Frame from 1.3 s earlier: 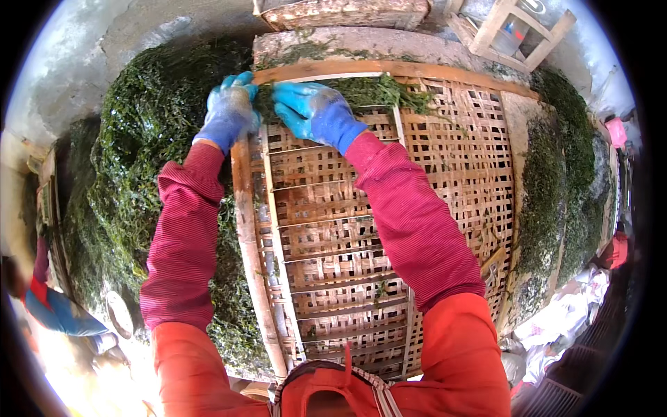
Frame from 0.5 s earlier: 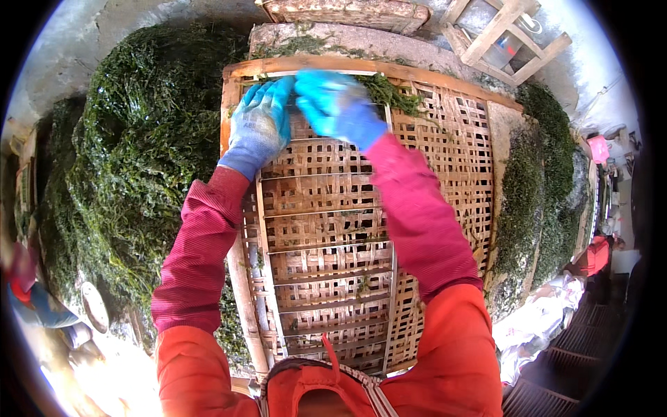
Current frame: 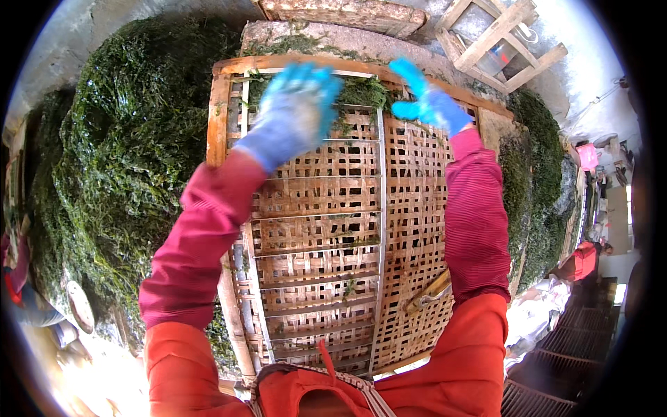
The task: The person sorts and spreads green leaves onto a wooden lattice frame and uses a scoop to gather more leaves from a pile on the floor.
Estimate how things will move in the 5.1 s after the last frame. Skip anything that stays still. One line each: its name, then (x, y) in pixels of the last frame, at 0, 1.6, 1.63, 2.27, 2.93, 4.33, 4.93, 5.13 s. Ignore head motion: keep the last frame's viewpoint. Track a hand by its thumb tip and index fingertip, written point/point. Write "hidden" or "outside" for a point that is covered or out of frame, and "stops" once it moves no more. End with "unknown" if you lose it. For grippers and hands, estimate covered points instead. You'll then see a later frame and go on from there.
wooden press block with metal handle: (429, 291) (429, 291) (429, 291) hidden hidden (429, 226) (331, 134) (308, 116)
bunch of green leaves: (339, 92) (301, 90) (304, 90) (326, 90) (290, 90) (308, 91) hidden hidden
left hand: (333, 109)/(334, 78) (265, 117)/(265, 86) (258, 116)/(256, 83) (272, 114)/(265, 88) (268, 109)/(250, 75) (251, 103)/(249, 70) (284, 48)/(278, 47) (293, 49)/(275, 34)
right hand: (398, 103)/(392, 67) (319, 97)/(317, 61) (320, 105)/(314, 68) (287, 105)/(282, 83) (299, 103)/(291, 77) (430, 224)/(436, 211) (306, 85)/(301, 78) (314, 76)/(304, 65)

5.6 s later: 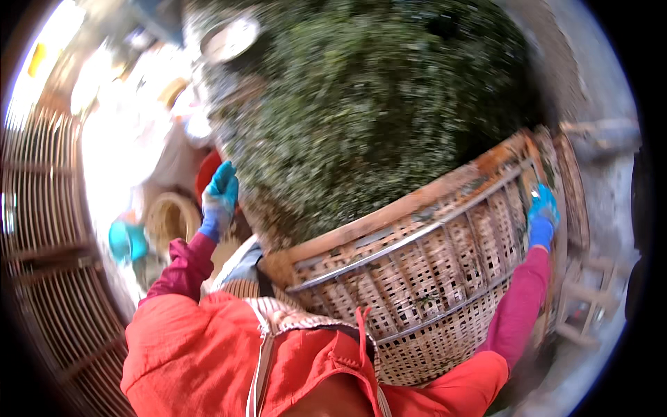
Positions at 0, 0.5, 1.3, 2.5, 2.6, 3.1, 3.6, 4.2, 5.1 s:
red plastic scoop: hidden hidden (341, 412) (356, 385) (356, 384) (345, 388) (350, 406) outside (195, 130)
wooden press block with metal handle: (533, 188) hidden hidden hidden hidden hidden hidden (535, 209) (535, 209)
left hand: (236, 181)/(231, 165) (235, 233)/(235, 228) (215, 199)/(220, 189) (397, 409)/(414, 407) (397, 409)/(414, 407) (395, 409)/(413, 406) (392, 402)/(407, 401) outside (227, 154)/(231, 156)
right hand: (539, 198)/(543, 187) (302, 180)/(295, 157) (252, 277)/(254, 264) (343, 378)/(339, 379) (342, 376)/(339, 377) (340, 382)/(339, 381) (332, 408)/(331, 405) outside (429, 260)/(452, 255)

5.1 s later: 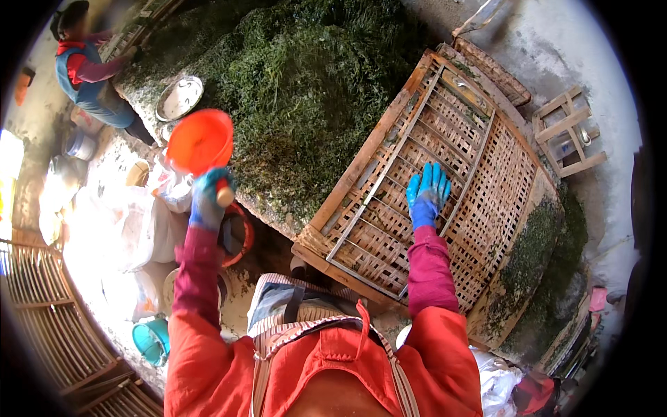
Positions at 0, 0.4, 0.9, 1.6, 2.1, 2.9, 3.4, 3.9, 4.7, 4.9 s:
red plastic scoop: (200, 143) (257, 145) (280, 57) (259, 134) (174, 233) (207, 215) (233, 201) hidden hidden hidden
bunch of green leaves: hidden hidden hidden hidden hidden (305, 85) (305, 55) (369, 48) (437, 97) (445, 122)
left hand: (222, 173)/(225, 175) (249, 193)/(251, 190) (269, 83)/(273, 87) (228, 183)/(223, 151) (201, 239)/(200, 237) (311, 116)/(316, 87) (280, 46)/(287, 47) (298, 73)/(290, 68) (417, 92)/(446, 106) (448, 94)/(453, 100)
right hand: (416, 175)/(430, 163) (417, 179)/(431, 166) (416, 177)/(429, 165) (420, 175)/(432, 163) (423, 176)/(434, 163) (418, 186)/(430, 174) (414, 184)/(427, 171) (352, 68)/(372, 46) (436, 119)/(427, 115) (445, 126)/(439, 127)

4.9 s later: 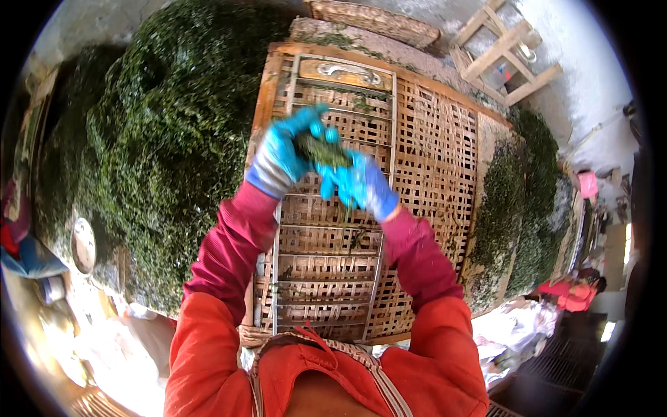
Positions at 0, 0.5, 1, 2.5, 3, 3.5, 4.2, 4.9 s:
bunch of green leaves: (323, 151) (337, 102) (339, 102) (353, 98) (347, 99) (329, 97) (348, 97) (362, 102)
left hand: (310, 109)/(324, 108) (318, 79)/(300, 50) (355, 124)/(353, 102) (292, 79)/(302, 54) (315, 102)/(321, 80) (275, 96)/(268, 57) (283, 29)/(287, 9) (344, 119)/(351, 96)
right hand: (320, 167)/(318, 161) (365, 114)/(362, 99) (358, 119)/(350, 101) (409, 128)/(409, 117) (380, 111)/(379, 93) (346, 112)/(340, 97) (337, 93)/(333, 85) (396, 119)/(389, 93)

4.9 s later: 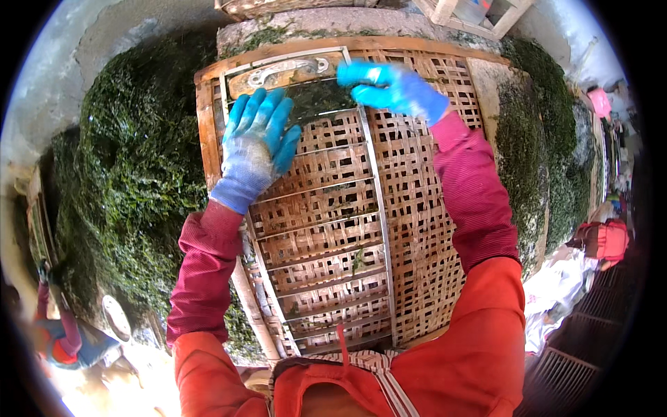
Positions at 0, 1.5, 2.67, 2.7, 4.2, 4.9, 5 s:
wooden press block with metal handle: (283, 73) (283, 73) (283, 73) (283, 73) (293, 70) (278, 82) (277, 85)
bunch of green leaves: (310, 100) (277, 109) (303, 102) (302, 102) (287, 103) hidden hidden
left hand: (293, 130)/(290, 100) (259, 137)/(244, 113) (253, 141)/(245, 112) (254, 140)/(246, 112) (270, 79)/(265, 61) (286, 104)/(285, 86) (299, 99)/(294, 89)
right hand: (360, 103)/(342, 73) (295, 99)/(288, 56) (265, 138)/(245, 126) (265, 138)/(246, 127) (316, 127)/(300, 102) (279, 72)/(279, 55) (285, 62)/(279, 59)

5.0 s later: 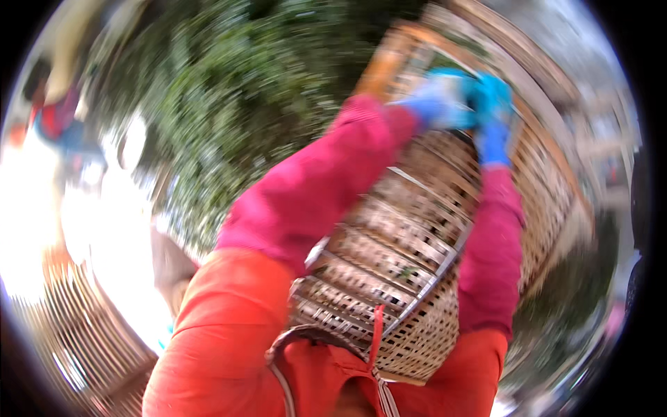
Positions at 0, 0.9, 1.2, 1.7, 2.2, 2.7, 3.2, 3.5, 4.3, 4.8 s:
wooden press block with metal handle: (467, 95) (466, 113) stops
bunch of green leaves: hidden (246, 94) (234, 95) outside (223, 42) outside (305, 195) (407, 92) (445, 133) (436, 121)
left hand: (473, 120)/(474, 110) (253, 133)/(262, 123) (179, 84)/(195, 73) (125, 35)/(137, 37) (159, 101)/(162, 48) (216, 143)/(220, 141) (276, 146)/(315, 148) (369, 40)/(382, 35) (434, 168)/(448, 141) (208, 189)/(204, 180)
right hand: (484, 86)/(478, 78) (500, 113)/(508, 115) (465, 104)/(482, 86) (190, 78)/(199, 67) (138, 40)/(157, 31) unknown

